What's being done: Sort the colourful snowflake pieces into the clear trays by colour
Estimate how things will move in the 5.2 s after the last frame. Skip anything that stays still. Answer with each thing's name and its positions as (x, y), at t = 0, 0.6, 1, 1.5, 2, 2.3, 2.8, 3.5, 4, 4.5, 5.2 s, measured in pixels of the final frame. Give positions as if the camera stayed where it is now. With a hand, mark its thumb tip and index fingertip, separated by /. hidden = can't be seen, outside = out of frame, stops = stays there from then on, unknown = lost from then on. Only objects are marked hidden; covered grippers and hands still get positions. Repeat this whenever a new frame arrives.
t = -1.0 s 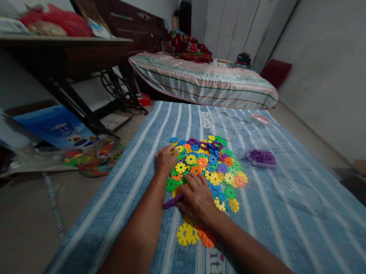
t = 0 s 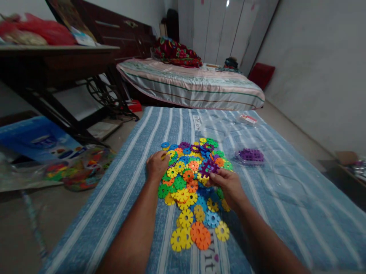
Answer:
joined purple snowflake pieces: (209, 168) (206, 149) stops
left hand: (167, 156)/(168, 155) (166, 154)/(167, 154) (165, 152)/(166, 151) (222, 191)/(226, 195) (217, 178)/(207, 183) (221, 187)/(216, 190) (223, 186)/(218, 190) (224, 184)/(213, 190) (225, 181)/(214, 190) (225, 179)/(213, 189) (223, 177)/(215, 186)
right hand: (210, 173)/(211, 178) (222, 160)/(222, 165) (208, 179)/(205, 181) (209, 244)/(187, 227) (215, 215)/(188, 211) (215, 219)/(189, 220) (219, 213)/(193, 221) (220, 209)/(199, 219) (222, 210)/(199, 218) (223, 209)/(201, 218) (224, 205)/(202, 212)

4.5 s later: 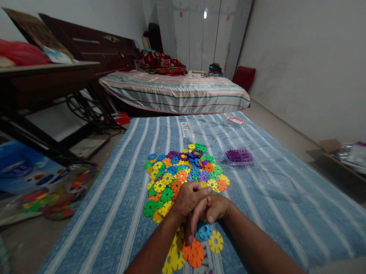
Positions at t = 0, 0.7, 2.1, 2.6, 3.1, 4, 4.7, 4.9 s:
right hand: (213, 221)/(192, 234) (214, 216)/(193, 227) (216, 221)/(193, 233) (215, 221)/(194, 233) (215, 224)/(194, 235) (216, 223)/(194, 238) (213, 224)/(193, 235) (214, 228)/(192, 237)

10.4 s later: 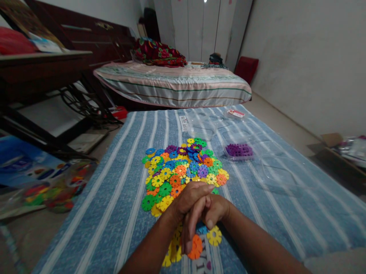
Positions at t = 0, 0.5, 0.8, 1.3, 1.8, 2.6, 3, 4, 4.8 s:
left hand: (216, 186)/(209, 199) (215, 183)/(207, 196) (214, 184)/(207, 201) (216, 187)/(210, 199) (213, 180)/(199, 194) (213, 181)/(197, 193) (213, 182)/(201, 194) (214, 184)/(206, 196) (209, 182)/(194, 194)
right hand: (214, 224)/(190, 239) (213, 224)/(190, 237) (214, 222)/(191, 238) (211, 228)/(190, 240) (209, 223)/(191, 234) (208, 224)/(191, 234) (208, 226)/(190, 234) (207, 228)/(191, 234) (205, 226)/(191, 232)

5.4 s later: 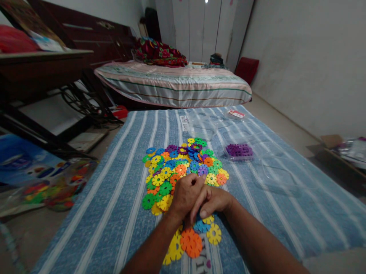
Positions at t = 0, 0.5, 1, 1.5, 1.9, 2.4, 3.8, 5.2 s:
purple snowflake piece: (203, 170) (204, 172) (204, 169) (205, 171) (205, 170) (238, 148) hidden hidden
left hand: (204, 176)/(198, 190) (172, 163)/(172, 167) (180, 169)/(177, 167) (166, 164)/(165, 165) (160, 165)/(159, 166) (164, 165)/(163, 165) (167, 166)/(166, 171) (167, 165)/(161, 176)
right hand: (203, 220)/(191, 225) (209, 164)/(207, 170) (203, 173)/(203, 164) (202, 175)/(202, 171) (203, 172)/(202, 172) (231, 146)/(229, 145) (222, 152)/(220, 149) (201, 175)/(199, 179)

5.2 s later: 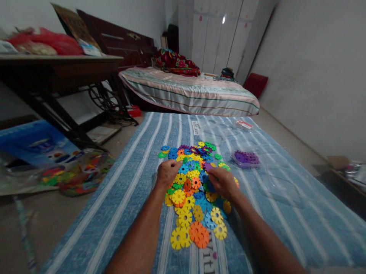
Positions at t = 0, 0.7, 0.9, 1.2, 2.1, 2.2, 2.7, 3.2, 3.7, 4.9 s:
purple snowflake piece: (207, 167) (212, 166) (217, 163) (241, 146) hidden hidden hidden hidden hidden hidden
purple snowflake piece: hidden hidden hidden hidden (208, 165) (208, 165) (239, 150) hidden hidden hidden
left hand: (181, 161)/(174, 171) (177, 160)/(172, 169) (175, 159)/(173, 167) (172, 158)/(172, 165) (180, 168)/(176, 172) (180, 167)/(176, 172) (175, 159)/(173, 163) (176, 157)/(172, 162) (177, 158)/(174, 163) (182, 158)/(178, 163)
right hand: (210, 174)/(208, 178) (215, 163)/(217, 171) (221, 160)/(222, 168) (245, 147)/(243, 153) (207, 167)/(210, 170) (208, 165)/(210, 170) (238, 149)/(236, 153) (205, 164)/(203, 163) (204, 172)/(205, 168) (225, 155)/(225, 160)

